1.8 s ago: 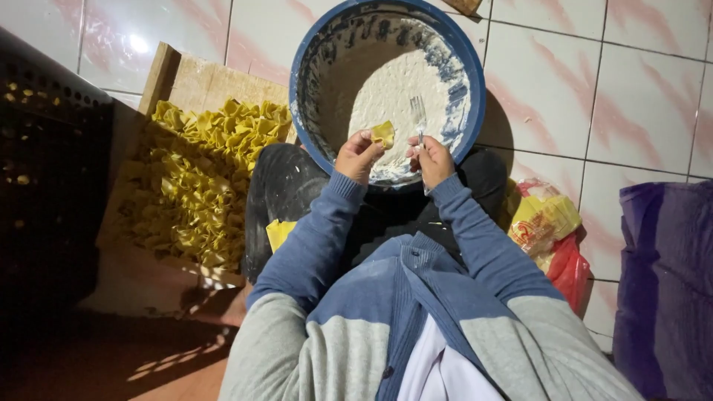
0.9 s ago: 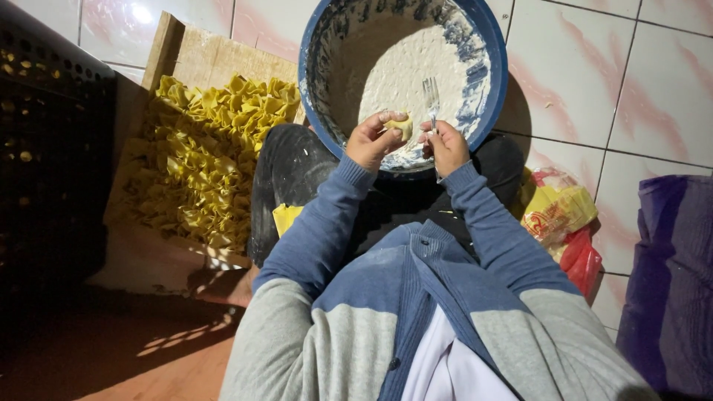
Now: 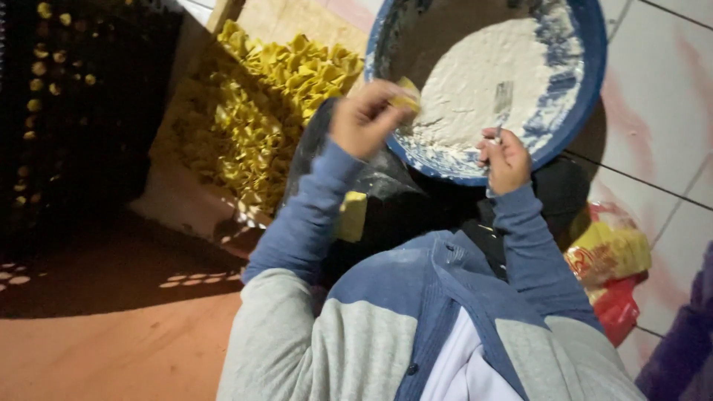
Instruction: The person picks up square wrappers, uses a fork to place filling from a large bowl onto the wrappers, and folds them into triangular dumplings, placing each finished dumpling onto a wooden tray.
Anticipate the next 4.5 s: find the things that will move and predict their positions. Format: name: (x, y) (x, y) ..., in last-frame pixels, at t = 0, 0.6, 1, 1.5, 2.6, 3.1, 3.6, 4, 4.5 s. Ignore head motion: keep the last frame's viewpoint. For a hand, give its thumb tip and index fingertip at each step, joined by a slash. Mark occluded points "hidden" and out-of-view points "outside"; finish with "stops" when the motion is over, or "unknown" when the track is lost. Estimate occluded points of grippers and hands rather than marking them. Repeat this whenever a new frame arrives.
metal fork: (500, 120) (502, 123) (503, 123) (503, 125) (512, 141) (505, 153) (459, 126) (437, 110) (441, 121)
yellow folded dumpling: (407, 96) (333, 32) (338, 42) hidden hidden hidden hidden hidden hidden
yellow dumpling wrapper: hidden (341, 216) (341, 216) (341, 216) (338, 204) (343, 208) (374, 159) (395, 159) (387, 147)
left hand: (411, 107)/(400, 89) (330, 45)/(329, 23) (321, 41)/(333, 36) (329, 49)/(329, 49) (355, 216)/(358, 210) (348, 207)/(346, 201) (366, 147)/(368, 148) (381, 145)/(383, 144) (360, 138)/(362, 134)
right hand: (488, 140)/(484, 132) (494, 140)/(487, 132) (497, 141)/(490, 132) (498, 144)/(490, 138) (535, 133)/(529, 145) (514, 148)/(509, 150) (452, 154)/(460, 137) (406, 145)/(423, 127) (418, 144)/(428, 143)

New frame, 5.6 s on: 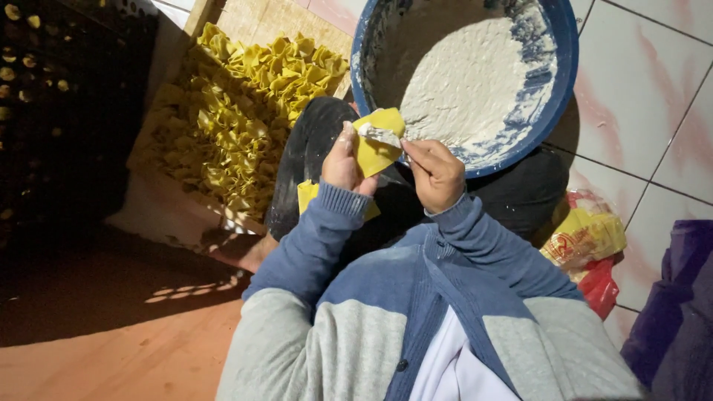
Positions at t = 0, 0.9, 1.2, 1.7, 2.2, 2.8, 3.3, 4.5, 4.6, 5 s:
metal fork: (397, 141) (471, 126) (473, 126) (422, 143) (426, 140) (424, 135) (456, 124) (465, 122) (459, 126) (454, 126)
yellow dumpling wrapper: (378, 140) (388, 131) (389, 130) (393, 130) (408, 136) (411, 151) (416, 131) (425, 138) stops
left hand: (354, 118)/(373, 113) (366, 112)/(384, 112) (368, 109)/(383, 112) (373, 114)/(383, 118) (382, 110)/(411, 115) (427, 155)/(427, 135) (409, 131)/(411, 120) (411, 134)/(414, 130) (416, 136)/(417, 133) (423, 143)/(418, 132)
right hand: (409, 154)/(403, 142) (486, 132)/(485, 138) (486, 129)/(481, 124) (441, 147)/(435, 143) (428, 143)/(426, 136) (416, 151)/(420, 127) (440, 132)/(441, 129) (457, 132)/(450, 128) (445, 134)/(441, 134) (442, 137)/(441, 137)

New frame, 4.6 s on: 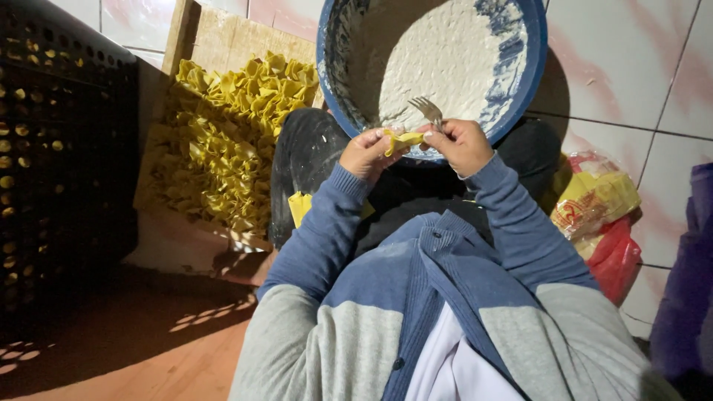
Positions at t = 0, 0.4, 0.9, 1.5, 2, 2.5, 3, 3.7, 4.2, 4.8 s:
metal fork: (435, 118) (430, 118) (409, 118) (433, 122) (416, 138) (416, 138) (417, 135) (465, 114) (450, 123) (449, 122)
yellow dumpling wrapper: (405, 139) (408, 139) (401, 132) (308, 102) (245, 41) (264, 57) hidden hidden hidden hidden
yellow dumpling wrapper: hidden hidden hidden (339, 213) (339, 213) (339, 213) (339, 213) (340, 204) (327, 123) (377, 84)
left hand: (395, 135)/(397, 131) (404, 140)/(398, 130) (398, 139)/(394, 124) (318, 105)/(305, 101) (244, 40)/(241, 39) (268, 57)/(263, 61) (305, 172)/(307, 169) (350, 216)/(353, 210) (307, 114)/(312, 94) (366, 75)/(370, 72)
right hand: (422, 129)/(419, 129) (420, 131)/(420, 132) (409, 129)/(413, 135) (428, 122)/(428, 117) (412, 134)/(411, 130) (409, 135)/(409, 129) (416, 135)/(412, 125) (490, 108)/(488, 110) (448, 117)/(449, 120) (445, 118)/(446, 118)

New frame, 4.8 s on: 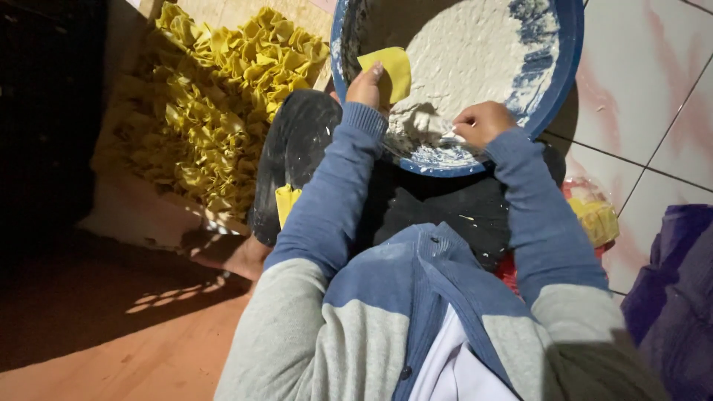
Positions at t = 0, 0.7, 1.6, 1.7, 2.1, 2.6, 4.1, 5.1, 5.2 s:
metal fork: (457, 131) (446, 102) (452, 78) (455, 79) (484, 69) (472, 91) (488, 74) (440, 130) (441, 130)
yellow dumpling wrapper: (387, 75) (415, 82) (434, 98) (437, 95) (444, 78) (442, 91) (463, 85) (237, 18) (236, 14)
left hand: (378, 64)/(383, 61) (391, 67)/(406, 67) (449, 52)/(451, 79) (435, 54)/(443, 75) (425, 62)/(447, 68) (445, 86)/(445, 83) (459, 94)/(461, 81) (233, 17)/(227, 20) (229, 13)/(222, 19)
right hand: (454, 127)/(455, 126) (461, 118)/(457, 108) (445, 86)/(456, 88) (449, 86)/(457, 85) (465, 73)/(472, 83) (456, 90)/(458, 90) (467, 91)/(475, 81) (451, 127)/(443, 117) (451, 128)/(444, 116)

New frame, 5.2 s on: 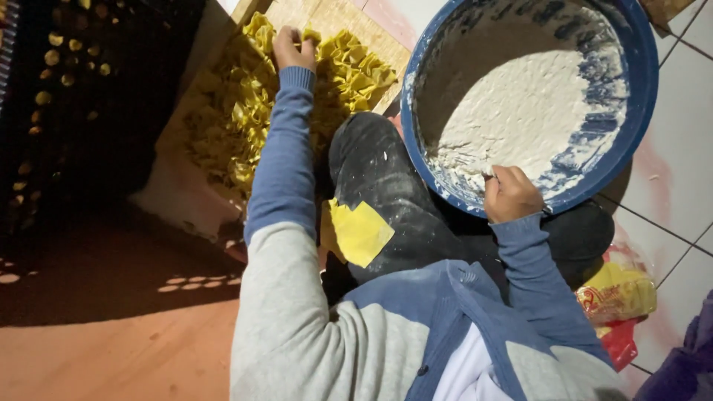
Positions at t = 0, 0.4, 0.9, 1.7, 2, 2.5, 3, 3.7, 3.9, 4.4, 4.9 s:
metal fork: (488, 177) (492, 175) (485, 183) (490, 191) (465, 221) (404, 265) (412, 271) (452, 227) (458, 225) (482, 226) (485, 227)
large blue bowl of filling: (529, 98) (529, 98) (529, 98) (529, 98) (529, 98) (529, 98) (464, 161) (490, 116) (490, 113) (504, 105) (510, 102)
wooden tray of dumplings: (282, 89) (282, 89) (272, 108) (278, 110) (273, 110) (246, 120) (278, 104) (264, 98) (256, 114) (253, 124) (263, 122)
left hand: (305, 37)/(299, 41) (315, 42)/(312, 41) (196, 172)/(193, 163) (252, 217)/(235, 205) (247, 206)/(236, 195) (247, 189)/(219, 194) (263, 168)/(250, 166) (264, 157)/(242, 160) (258, 163)/(237, 162) (261, 174)/(235, 165) (261, 164)/(235, 161)
right hand: (498, 178)/(493, 165) (497, 177)/(494, 167) (491, 183)/(486, 176) (493, 192)/(488, 187) (470, 222)/(464, 215) (408, 262)/(418, 259) (401, 267)/(425, 278) (445, 242)/(463, 237) (450, 241)/(469, 236) (470, 242)/(492, 234) (472, 242)/(496, 236)

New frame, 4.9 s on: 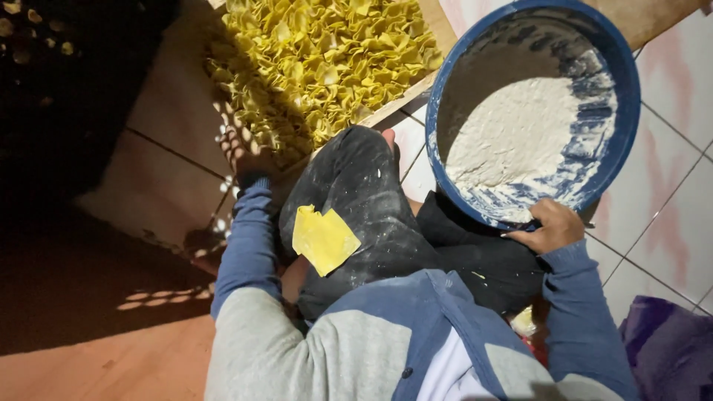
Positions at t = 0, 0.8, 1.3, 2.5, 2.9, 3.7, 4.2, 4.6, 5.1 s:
metal fork: (524, 215) (524, 220) (533, 227) (545, 207) (553, 205) (544, 194) stops
large blue bowl of filling: (533, 115) (532, 129) (529, 148) (531, 135) (533, 137) (544, 127) stops
wooden tray of dumplings: (325, 47) (345, 13) outside outside (353, 0) (373, 6) (367, 3) (381, 17) (343, 15)
left hand: (264, 119)/(231, 105) (283, 87)/(260, 75) outside (377, 77)/(399, 70) (408, 78)/(412, 75) (353, 89)/(349, 85) (357, 72)/(313, 56) (357, 76)/(316, 53) (270, 25)/outside
right hand: (507, 233)/(536, 224) (506, 242)/(539, 233) (514, 246)/(545, 237) (525, 232)/(560, 221) (531, 232)/(566, 222) (526, 219)/(561, 212) (522, 215)/(556, 211) stops

